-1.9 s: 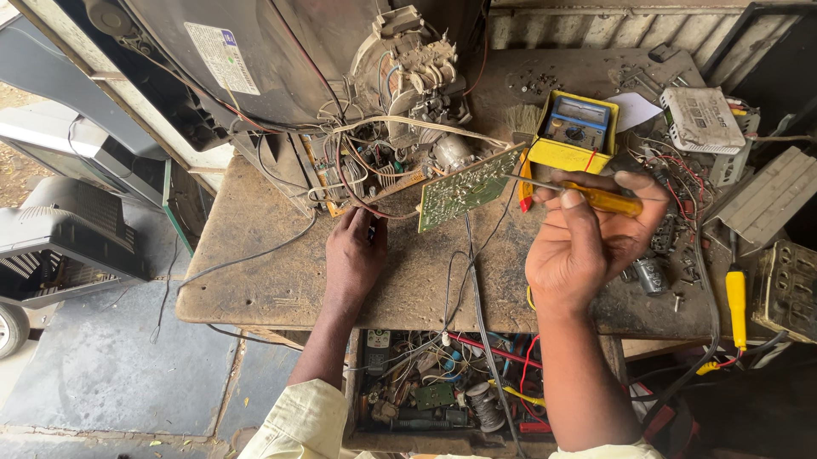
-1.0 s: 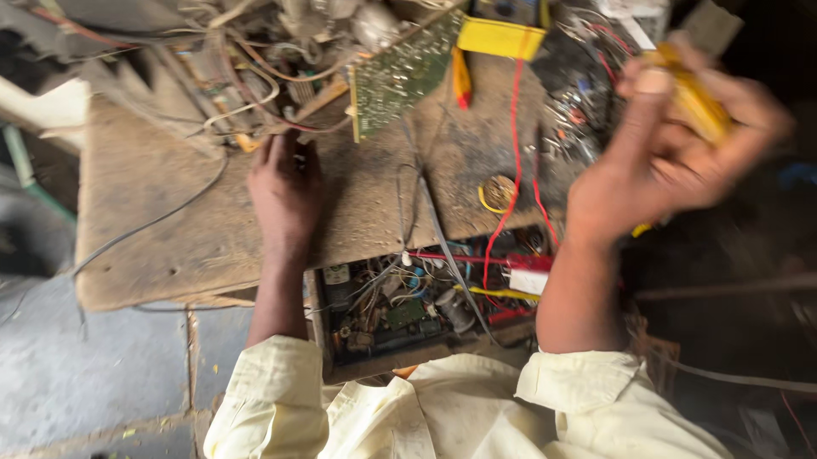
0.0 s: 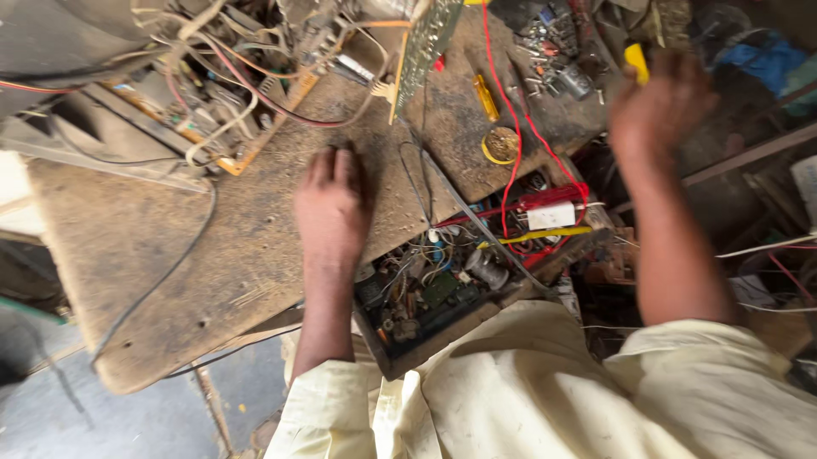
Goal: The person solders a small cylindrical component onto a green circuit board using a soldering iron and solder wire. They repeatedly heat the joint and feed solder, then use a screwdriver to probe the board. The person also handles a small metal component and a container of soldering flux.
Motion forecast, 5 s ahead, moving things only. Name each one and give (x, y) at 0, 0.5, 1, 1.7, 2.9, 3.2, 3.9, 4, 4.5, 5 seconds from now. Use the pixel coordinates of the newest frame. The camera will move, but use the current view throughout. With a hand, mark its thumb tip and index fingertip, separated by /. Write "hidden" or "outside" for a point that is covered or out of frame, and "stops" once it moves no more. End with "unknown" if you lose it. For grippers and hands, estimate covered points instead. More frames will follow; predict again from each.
yellow soldering iron: (636, 61) (645, 67) (687, 75) (606, 153) (630, 149) (632, 157) (600, 172) stops
small blue cylindrical component: hidden hidden hidden (429, 189) (393, 230) (428, 215) (457, 207) stops
left hand: (360, 159)/(350, 144) (352, 167)/(344, 140) (327, 147)/(313, 133) (460, 176)/(456, 165) (417, 209)/(413, 201) (448, 202)/(451, 194) (487, 189)/(483, 186) (487, 190)/(482, 187) (486, 193)/(480, 191) (485, 193)/(480, 193)
right hand: (632, 67)/(655, 51) (645, 90)/(654, 80) (699, 109)/(696, 107) (636, 156)/(627, 142) (659, 156)/(664, 147) (662, 163)/(657, 154) (629, 177)/(624, 164) stops

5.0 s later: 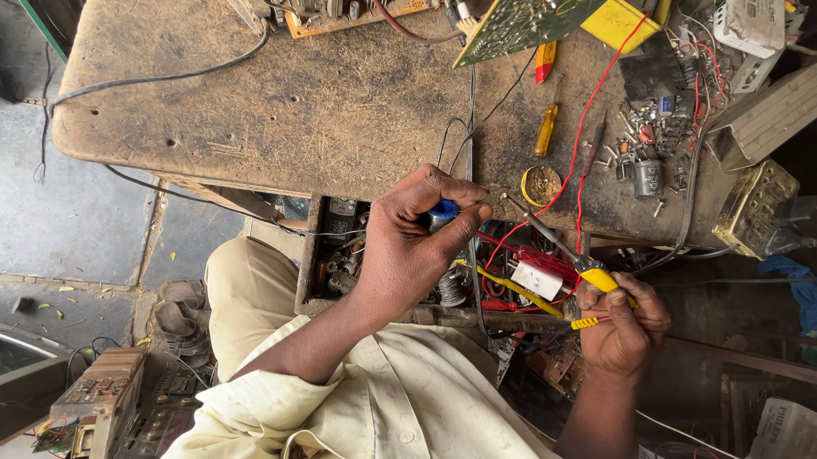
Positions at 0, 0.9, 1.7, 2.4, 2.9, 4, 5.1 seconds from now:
yellow soldering iron: (596, 278) (595, 277) (596, 277) (646, 264) (583, 242) (599, 258) (643, 249)
small blue cylindrical component: (444, 208) (445, 208) (444, 207) (403, 159) (407, 155) (411, 159) (416, 157)
left hand: (482, 214)/(477, 210) (482, 214)/(479, 210) (482, 214)/(480, 210) (422, 152)/(425, 141) (423, 148)/(425, 133) (434, 146)/(436, 138) (442, 156)/(443, 147)
right hand: (617, 297)/(623, 286) (615, 298)/(619, 286) (615, 297)/(619, 286) (657, 293)/(668, 286) (604, 276)/(610, 267) (617, 282)/(620, 264) (659, 274)/(656, 266)

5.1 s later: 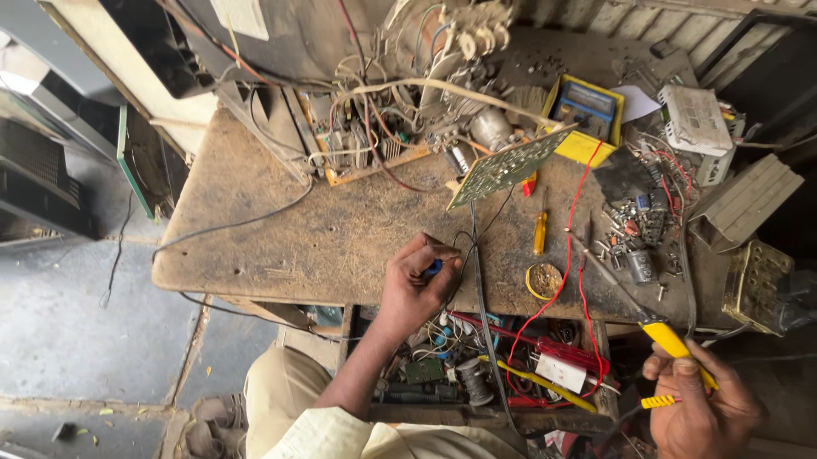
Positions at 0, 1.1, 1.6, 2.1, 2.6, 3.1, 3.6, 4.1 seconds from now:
yellow-handled screwdriver: (541, 227) (541, 227) (541, 227) (541, 227) (541, 227) (560, 231) (789, 284) (686, 268)
yellow soldering iron: (663, 335) (701, 338) (752, 310) (722, 291) stops
left hand: (456, 264)/(456, 257) (455, 270)/(456, 266) (456, 267)/(457, 262) (459, 267)/(458, 264) (456, 265)/(457, 259) (454, 264)/(455, 258) (453, 262)/(452, 252) (446, 257)/(444, 237)
right hand: (687, 360)/(682, 353) (721, 371)/(725, 356) (760, 330)/(773, 322) (696, 309)/(710, 299) (532, 237)/(561, 238) (558, 242)/(576, 239) (769, 280)/(782, 268) (667, 273)/(687, 246)

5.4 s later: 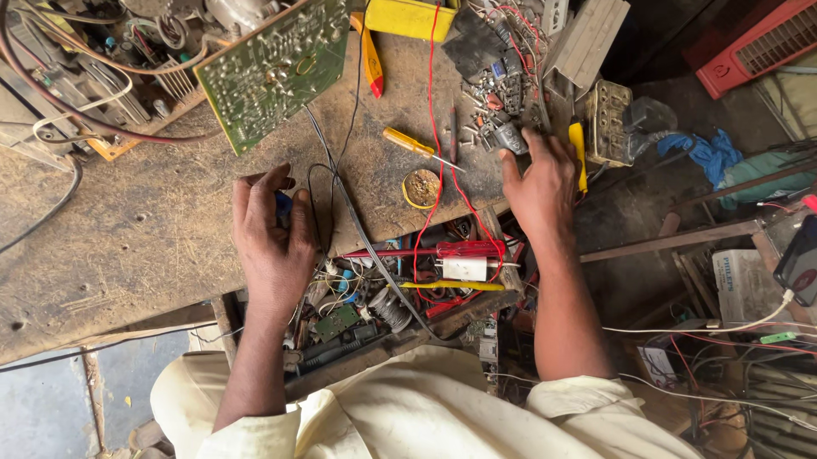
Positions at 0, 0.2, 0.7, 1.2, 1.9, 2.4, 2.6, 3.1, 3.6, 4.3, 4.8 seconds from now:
large grey-black capacitor: (511, 139) (523, 124) (491, 90) stops
flat black sheet: (474, 46) (474, 46) (474, 46) (474, 46) (484, 7) outside outside stops
right hand: (506, 153)/(527, 129) (522, 140)/(539, 118) (510, 83)/(515, 62) (513, 64)/(522, 49) (473, 47)/(481, 55) outside (505, 24)/(502, 19) (469, 58)/(468, 57) (493, 44)/(492, 31) (487, 162)/(482, 133) (490, 152)/(489, 133)

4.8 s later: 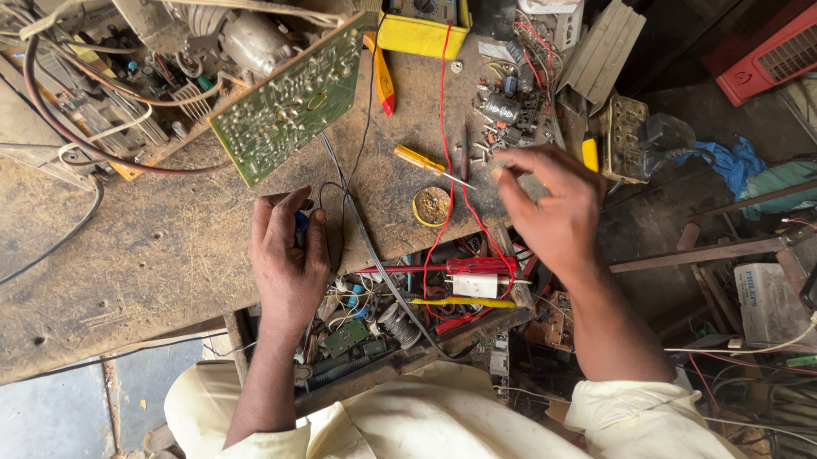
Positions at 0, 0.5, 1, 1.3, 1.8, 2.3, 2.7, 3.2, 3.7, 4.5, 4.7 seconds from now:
right hand: (502, 170)/(501, 151) (547, 84)/(547, 54) (516, 150)/(523, 131) (542, 144)/(559, 123) (531, 150)/(539, 134) (538, 147)/(538, 133) (525, 159)/(527, 128) (512, 158)/(519, 132) (489, 165)/(486, 155) (477, 138)/(475, 127) (486, 131)/(489, 126)

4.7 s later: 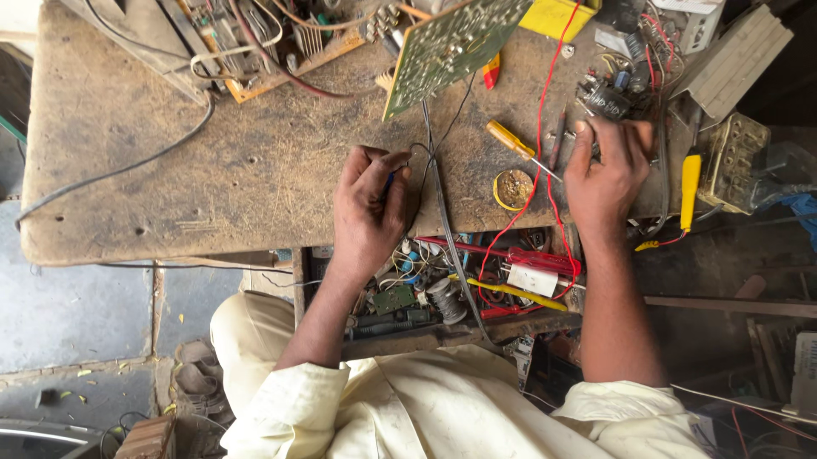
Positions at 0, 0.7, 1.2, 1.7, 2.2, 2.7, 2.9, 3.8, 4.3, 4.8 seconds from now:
yellow soldering iron: (691, 175) (691, 175) (691, 175) (691, 175) (691, 175) (691, 175) (691, 175) (682, 175) (694, 191) (681, 243)
small blue cylindrical component: (389, 179) (405, 187) (401, 186) (403, 186) hidden hidden hidden hidden hidden hidden
round yellow flux tin: (513, 190) (514, 189) (514, 189) (511, 178) (453, 181) (451, 182) (454, 180) (486, 176) stops
left hand: (403, 173)/(406, 157) (423, 186)/(423, 172) (420, 184)/(421, 172) (421, 183)/(422, 174) (425, 193)/(424, 179) (429, 194)/(430, 177) (429, 193)/(427, 180) (409, 194)/(414, 184) (416, 187)/(418, 173) (414, 185)/(414, 172)
right hand: (584, 125)/(590, 119) (438, 183)/(444, 157) (496, 203)/(523, 166) (499, 200)/(529, 160) (447, 204)/(466, 153) (446, 204)/(465, 156) (444, 200)/(472, 156) (666, 218)/(681, 217) (689, 223)/(699, 218) (708, 267)/(683, 270)

